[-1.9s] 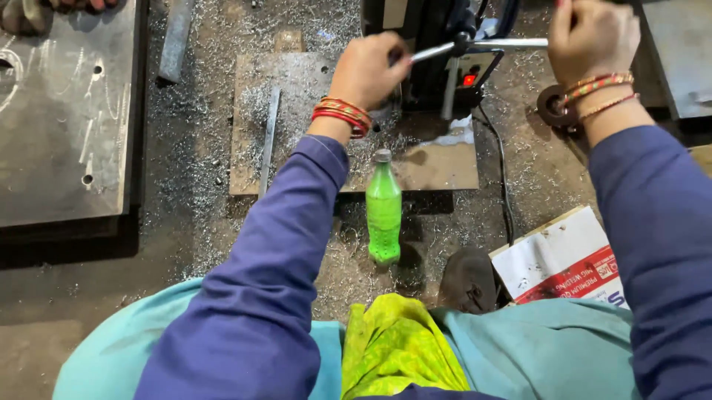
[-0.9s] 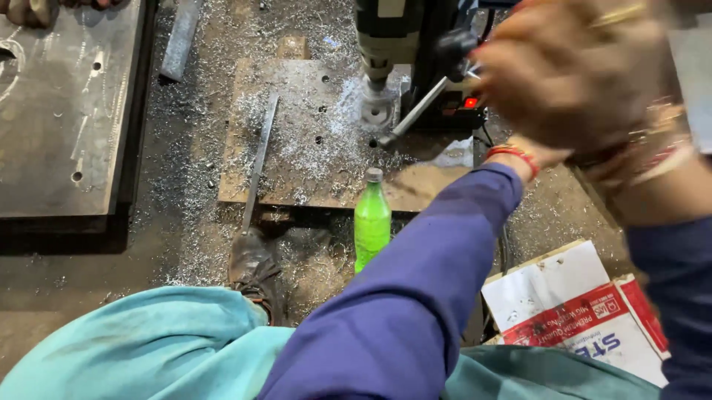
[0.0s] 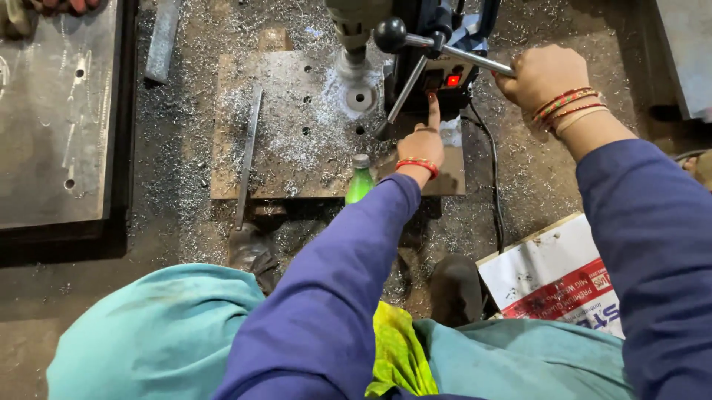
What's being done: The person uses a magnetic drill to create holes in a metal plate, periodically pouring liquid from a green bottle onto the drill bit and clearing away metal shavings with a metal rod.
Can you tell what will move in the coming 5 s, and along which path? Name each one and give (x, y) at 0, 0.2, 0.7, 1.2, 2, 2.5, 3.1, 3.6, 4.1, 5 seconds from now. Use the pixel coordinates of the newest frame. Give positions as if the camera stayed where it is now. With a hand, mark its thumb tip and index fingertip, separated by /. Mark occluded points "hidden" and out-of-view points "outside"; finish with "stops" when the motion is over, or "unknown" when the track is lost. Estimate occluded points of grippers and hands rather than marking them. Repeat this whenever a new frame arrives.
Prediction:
flat metal rod: (249, 156) (249, 156) (249, 156) (249, 156) (251, 154) (285, 126) (311, 110) (313, 103) (318, 94) (333, 125)
left hand: (431, 138)/(430, 93) (432, 142)/(434, 93) (454, 126)/(455, 89) (502, 152)/(492, 156) (253, 203)/(240, 207) (302, 153)/(308, 153) (323, 157)/(332, 155) (324, 158)/(334, 155) (328, 157)/(330, 134) (344, 170)/(350, 154)
right hand: (494, 80)/(526, 84) (497, 82)/(529, 88) (503, 79)/(531, 86) (494, 89)/(515, 90) stops

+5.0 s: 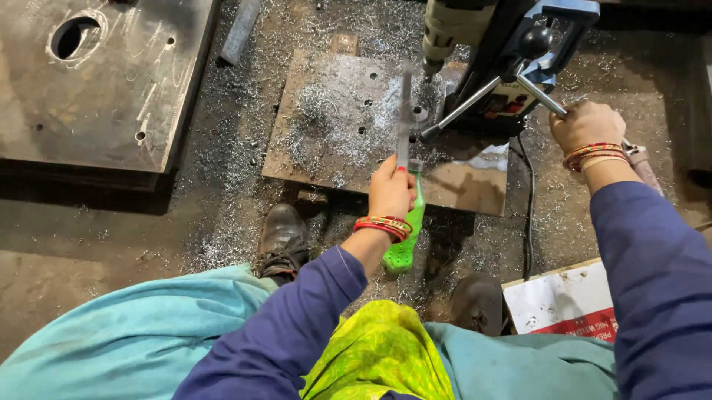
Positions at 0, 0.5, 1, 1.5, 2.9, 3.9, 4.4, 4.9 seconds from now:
flat metal rod: (404, 128) (379, 145) (407, 133) (384, 159) (278, 205) (271, 229) stops
left hand: (403, 172)/(411, 158) (384, 186)/(386, 173) (403, 178)/(410, 163) (377, 201)/(377, 188) (296, 256)/(286, 252) (298, 114)/(295, 103) (380, 110)/(378, 94) (367, 122)/(380, 113)
right hand: (549, 116)/(570, 132) (550, 115)/(572, 131) (550, 117)/(572, 136) (550, 114)/(571, 130) (556, 113)/(564, 120) (567, 113)/(573, 129) (562, 117)/(577, 135) (555, 115)/(572, 134)

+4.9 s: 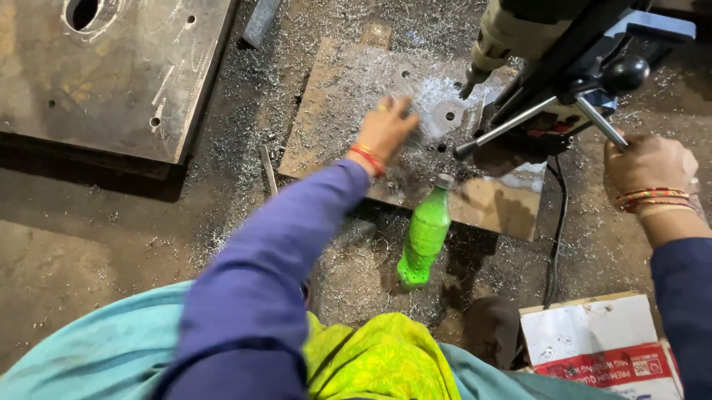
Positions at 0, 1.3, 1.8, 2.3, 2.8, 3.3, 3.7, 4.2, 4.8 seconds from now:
three-spoke drill feed handle: (570, 93) (556, 84) (558, 89) (560, 89) (563, 85) (560, 93) (543, 107) (566, 104) (571, 90)
left hand: (398, 126)/(414, 118) (85, 191)/(58, 176) (419, 182)/(410, 154) (399, 195)/(396, 165) (366, 209)/(371, 176) (355, 221)/(362, 180) (390, 168)/(381, 145) (512, 69)/(502, 86) (462, 87)/(457, 103)
right hand: (609, 137)/(624, 160) (591, 136)/(611, 162) (597, 139)/(611, 152) (599, 143)/(617, 161) (632, 132)/(666, 122) (604, 75)/(624, 67) (518, 88)/(531, 70) (508, 104)/(522, 76) (643, 114)/(685, 100)

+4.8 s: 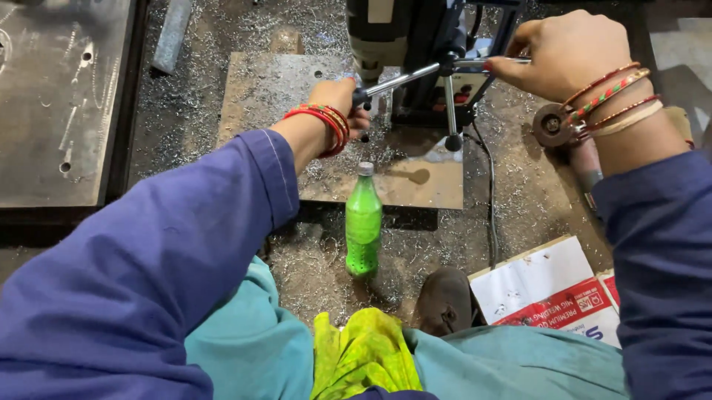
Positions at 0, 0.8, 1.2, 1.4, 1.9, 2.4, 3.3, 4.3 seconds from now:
three-spoke drill feed handle: (447, 64) (449, 76) (447, 79) (468, 71) (458, 82) (430, 85) stops
flat metal rod: (207, 268) (207, 268) (207, 268) (207, 268) (207, 268) (214, 228) (101, 251) (138, 227)
green plastic bottle: (363, 223) (363, 223) (363, 223) (363, 223) (363, 223) (358, 231) (344, 248) (97, 250)
left hand: (354, 81)/(357, 97) (409, 35)/(398, 53) (453, 32)/(449, 57) (471, 15)/(472, 43) (328, 104)/(327, 118) (249, 255)/(232, 262) (159, 275)/(138, 269) (68, 245)/(40, 249)
right hand: (497, 71)/(527, 53) (501, 88)/(502, 73) (495, 77)/(502, 66) (462, 60)/(474, 42) (506, 124)/(530, 113) (349, 191)/(353, 164) (339, 252)/(347, 216) (262, 258)/(238, 218)

